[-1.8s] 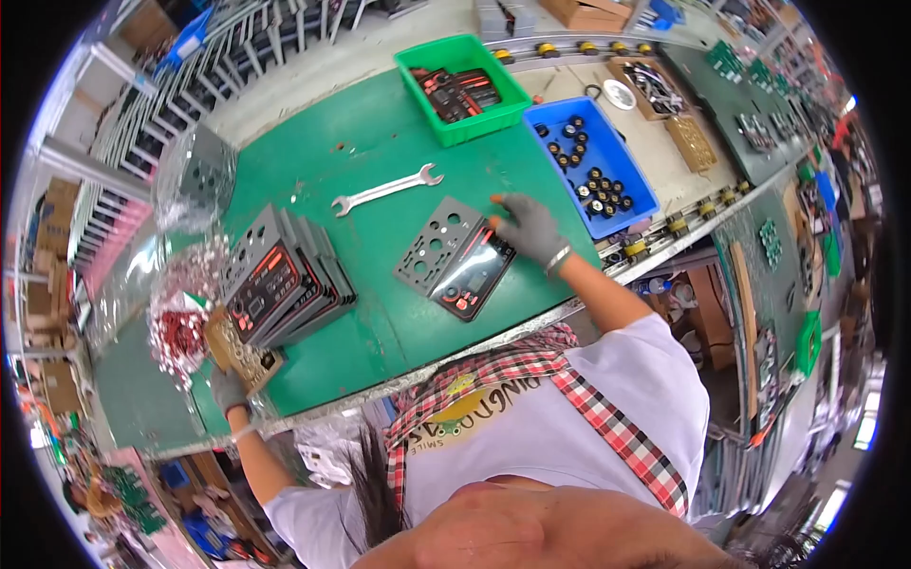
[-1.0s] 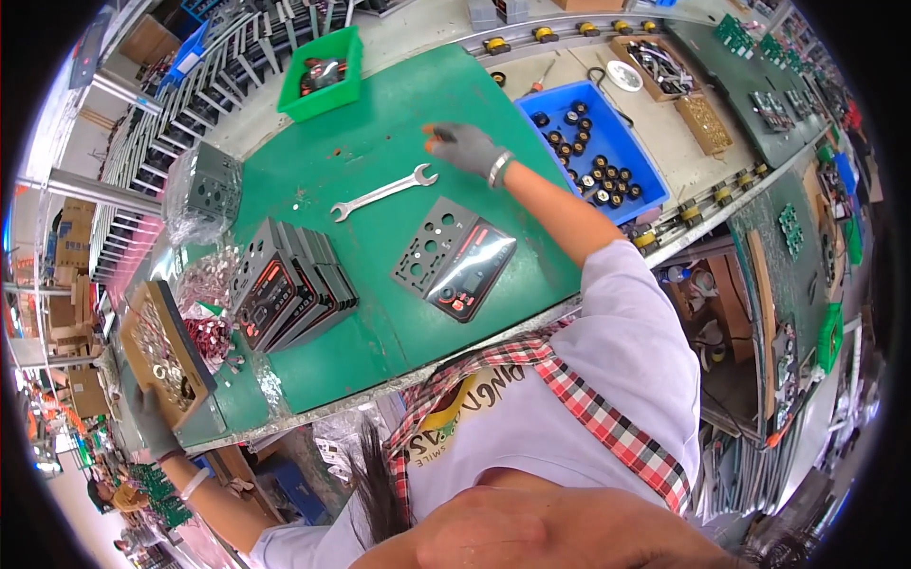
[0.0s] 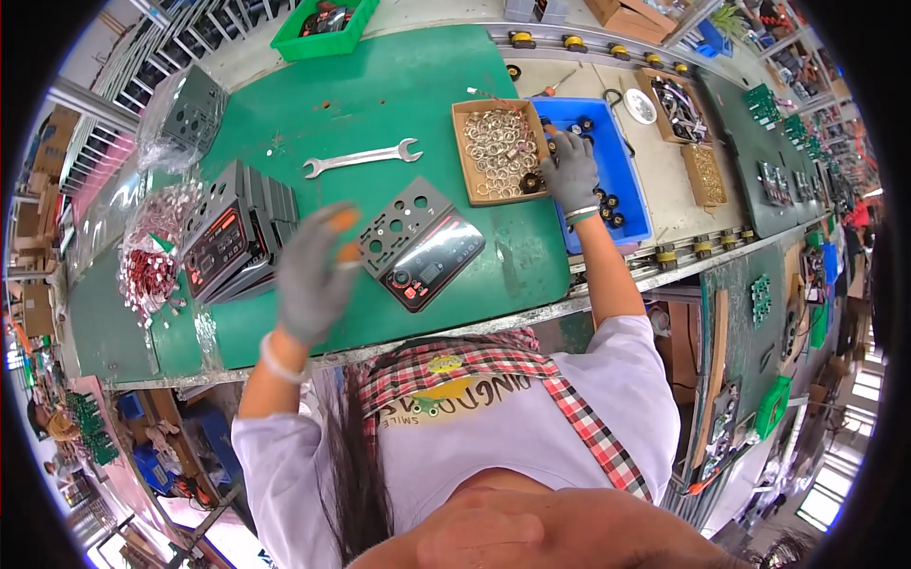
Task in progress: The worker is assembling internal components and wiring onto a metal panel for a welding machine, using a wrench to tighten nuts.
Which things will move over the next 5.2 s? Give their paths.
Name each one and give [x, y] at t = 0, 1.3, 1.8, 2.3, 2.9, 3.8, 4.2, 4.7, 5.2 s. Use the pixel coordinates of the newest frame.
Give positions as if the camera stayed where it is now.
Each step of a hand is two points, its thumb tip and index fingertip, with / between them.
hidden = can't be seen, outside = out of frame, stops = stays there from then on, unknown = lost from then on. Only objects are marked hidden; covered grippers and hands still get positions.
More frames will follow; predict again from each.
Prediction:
gray metal control panel: [420, 243] [430, 256] [429, 257] [428, 257] [419, 249] [455, 294] [458, 310] [464, 306] [450, 329]
metal socket with red-black wire: hidden [458, 187] [433, 212] [427, 215] [426, 210] [398, 238] [418, 248] [414, 246] [409, 265]
left hand: [355, 245]/[349, 213] [397, 307]/[391, 254] [395, 304]/[381, 248] [393, 304]/[380, 262] [393, 304]/[383, 268] [414, 372]/[376, 317] [416, 385]/[377, 328] [414, 383]/[384, 330] [398, 394]/[371, 325]
right hand: [546, 152]/[554, 131] [490, 175]/[485, 176] [434, 198]/[445, 213] [425, 198]/[433, 212] [423, 190]/[431, 205] [454, 243]/[438, 226] [452, 253]/[433, 235] [464, 258]/[441, 234] [463, 271]/[435, 238]

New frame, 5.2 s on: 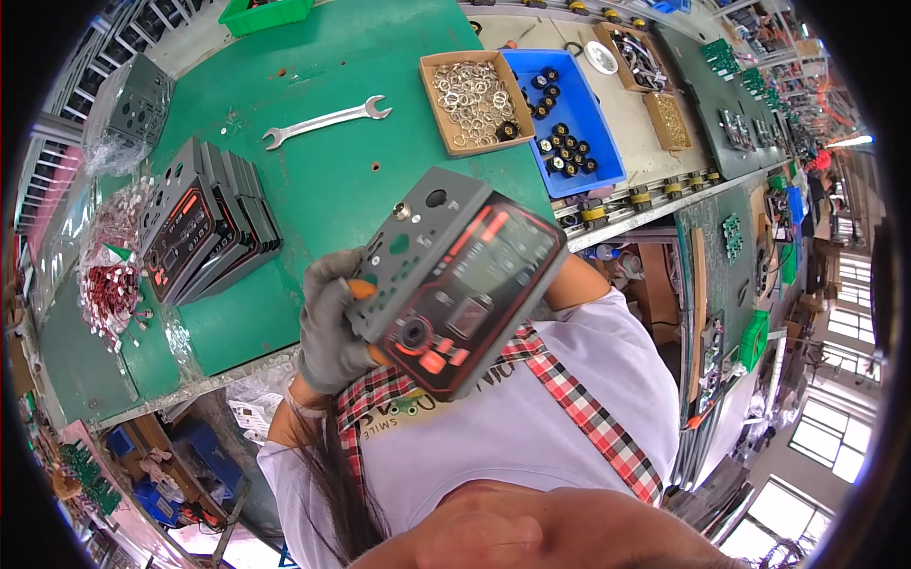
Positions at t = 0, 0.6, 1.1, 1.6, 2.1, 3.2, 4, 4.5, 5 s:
gray metal control panel: [455, 277] [357, 202] [357, 194] [382, 235] [378, 222] [321, 117] [405, 159] [414, 196] [406, 223]
metal socket with red-black wire: [401, 213] [382, 257] [365, 252] [338, 294] [332, 282] [339, 201] [426, 199] [336, 263] [331, 254]
small metal ring nut: hidden hidden hidden hidden hidden [378, 252] [442, 213] [378, 232] [365, 246]
left hand: [408, 358]/[365, 286] [378, 270]/[377, 250] [370, 269]/[361, 249] [335, 284]/[344, 270] [333, 270]/[341, 247] [313, 155]/[328, 135] [390, 214]/[390, 214] [369, 249]/[370, 237] [361, 267]/[366, 253]
right hand: [462, 213]/[424, 183] [396, 238]/[385, 249] [374, 245]/[353, 247] [456, 96]/[452, 88] [454, 92]/[456, 86] [376, 271]/[386, 247] [423, 225]/[464, 182] [392, 237]/[382, 215] [377, 254]/[369, 233]

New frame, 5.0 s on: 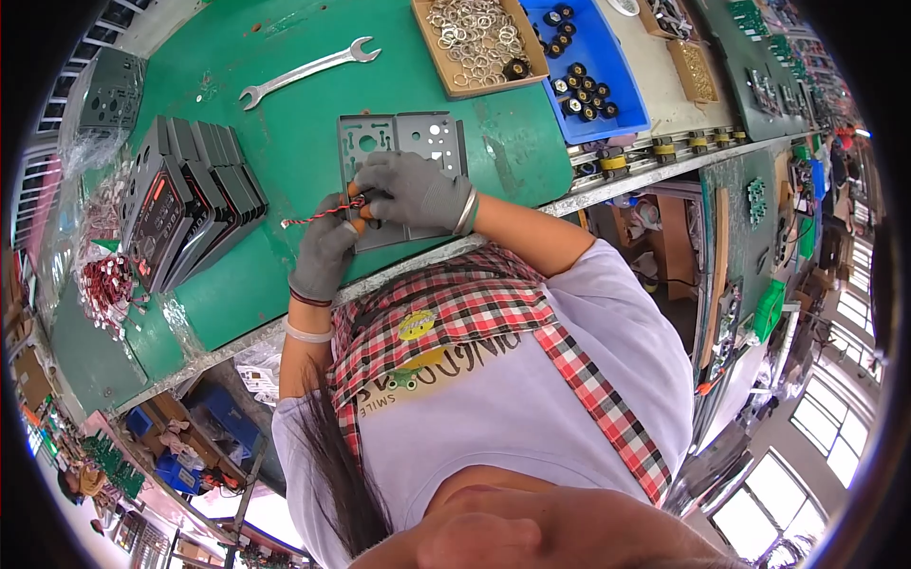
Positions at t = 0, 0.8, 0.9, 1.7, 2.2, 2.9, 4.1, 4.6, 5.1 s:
gray metal control panel: [403, 174] [407, 169] [408, 169] [405, 167] [406, 167] [405, 168] [387, 155] [379, 152] [386, 154]
metal socket with red-black wire: [322, 213] [323, 205] [322, 206] [323, 179] [326, 173] [324, 178] [309, 176] [304, 184] [307, 185]
left hand: [355, 224]/[360, 208] [349, 223]/[357, 197] [350, 223]/[357, 198] [341, 223]/[363, 189] [338, 221]/[356, 192] [337, 223]/[355, 186] [312, 207]/[339, 180] [315, 206]/[336, 181] [333, 219]/[335, 188]
right hand: [371, 210]/[361, 187] [361, 205]/[359, 181] [362, 206]/[361, 181] [371, 199]/[366, 182] [369, 205]/[361, 176] [362, 198]/[366, 180] [344, 198]/[343, 179] [339, 197]/[336, 175] [338, 202]/[341, 192]

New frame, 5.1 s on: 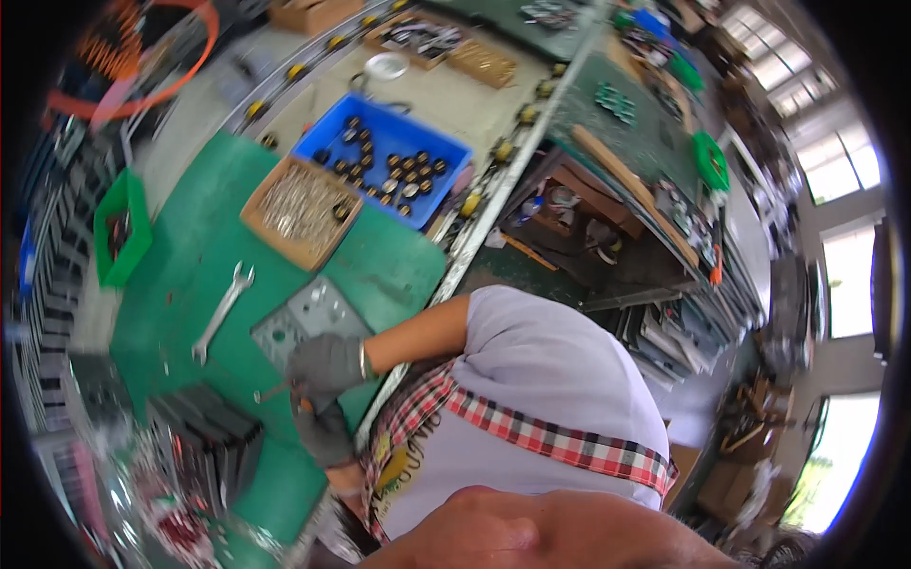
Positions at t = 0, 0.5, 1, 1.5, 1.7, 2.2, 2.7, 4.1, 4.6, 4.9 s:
gray metal control panel: [313, 334] [320, 334] [322, 333] [322, 334] [322, 333] [322, 334] [318, 336] [320, 357] stops
silver open-end wrench: [222, 312] [222, 312] [222, 312] [222, 312] [222, 312] [222, 312] [222, 312] [233, 302] [337, 316] [317, 312]
small metal ring nut: hidden [303, 374] [303, 375] [303, 374] [303, 373] [303, 374] [303, 375] [308, 394] [300, 387] [302, 384]
right hand: [304, 390]/[303, 380] [312, 377]/[298, 363] [312, 379]/[303, 362] [314, 379]/[296, 365] [314, 378]/[297, 365] [312, 380]/[302, 362] [329, 372]/[312, 360] [214, 320]/[208, 309] [311, 347]/[293, 350] [304, 365]/[302, 355]

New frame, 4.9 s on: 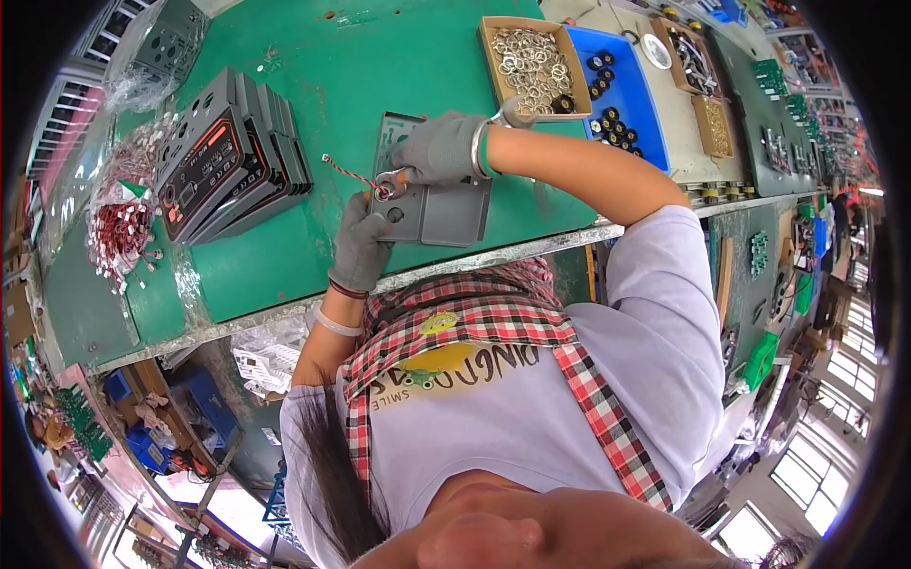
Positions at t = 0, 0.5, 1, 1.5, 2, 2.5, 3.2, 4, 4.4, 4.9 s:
gray metal control panel: [431, 181] [426, 180] [422, 176] [411, 139] [439, 133] [423, 125] [386, 10] stops
silver open-end wrench: [457, 148] [454, 162] [453, 193] [540, 182] [536, 179] [523, 164] [459, 76] [480, 154] stops
metal socket with red-black wire: [354, 175] [349, 176] [347, 177] [328, 170] [445, 224] [439, 221] [371, 55] [359, 59] stops
bunch of red-black wired sockets: hidden hidden hidden hidden hidden hidden hidden [111, 231] [84, 227] hidden
left hand: [379, 222]/[386, 191] [380, 224]/[386, 199] [387, 219]/[389, 208] [364, 196]/[351, 168] [390, 187]/[345, 149] [386, 186]/[332, 138] [178, 202]/[160, 196] [149, 212]/[130, 206] [82, 226]/[74, 233] unknown
right hand: [408, 176]/[408, 168] [404, 185]/[415, 179] [404, 196]/[416, 198] [504, 131]/[489, 158] [510, 165]/[488, 142] [497, 151]/[479, 125] [427, 24]/[432, 38] [444, 141]/[428, 127] [451, 135]/[442, 125] [456, 139]/[437, 124]

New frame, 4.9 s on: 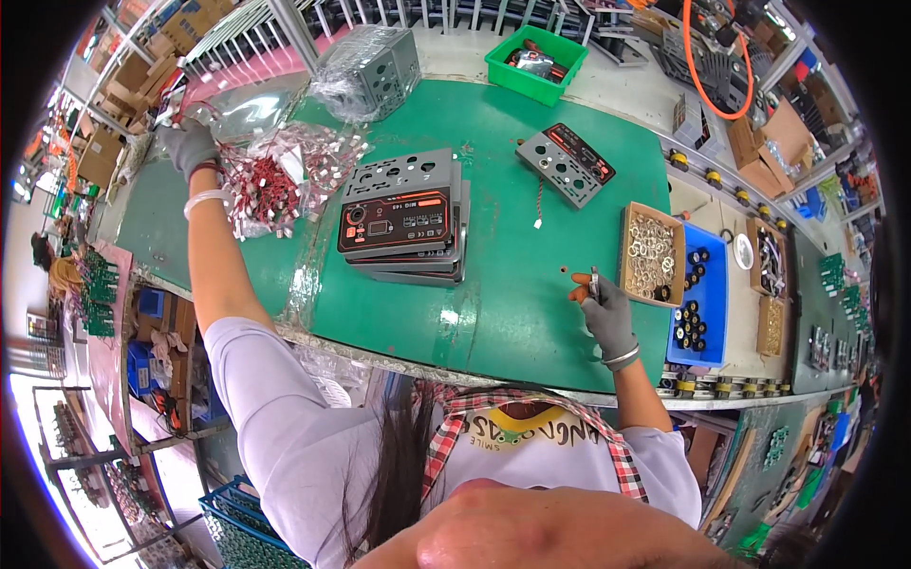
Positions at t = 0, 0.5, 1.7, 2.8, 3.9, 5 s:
silver open-end wrench: [599, 316] [607, 323] [671, 299] [729, 328] [634, 360] [613, 373]
bunch of red-black wired sockets: [185, 114] outside [661, 239] stops
gray metal control panel: [399, 203] [399, 203] [416, 203] [557, 313] [561, 322] [563, 329]
metal socket with red-black wire: hidden hidden hidden [675, 356] [598, 333] [568, 354]
left hand: [180, 117]/[168, 129] outside [429, 194]/[410, 173] [538, 376]/[553, 363] [545, 372]/[555, 364] [535, 390]/[555, 374]
right hand: [583, 296]/[573, 278] [592, 299]/[585, 282] [642, 282]/[651, 279] [707, 309]/[707, 292] [607, 344]/[620, 324] [590, 370]/[575, 348]

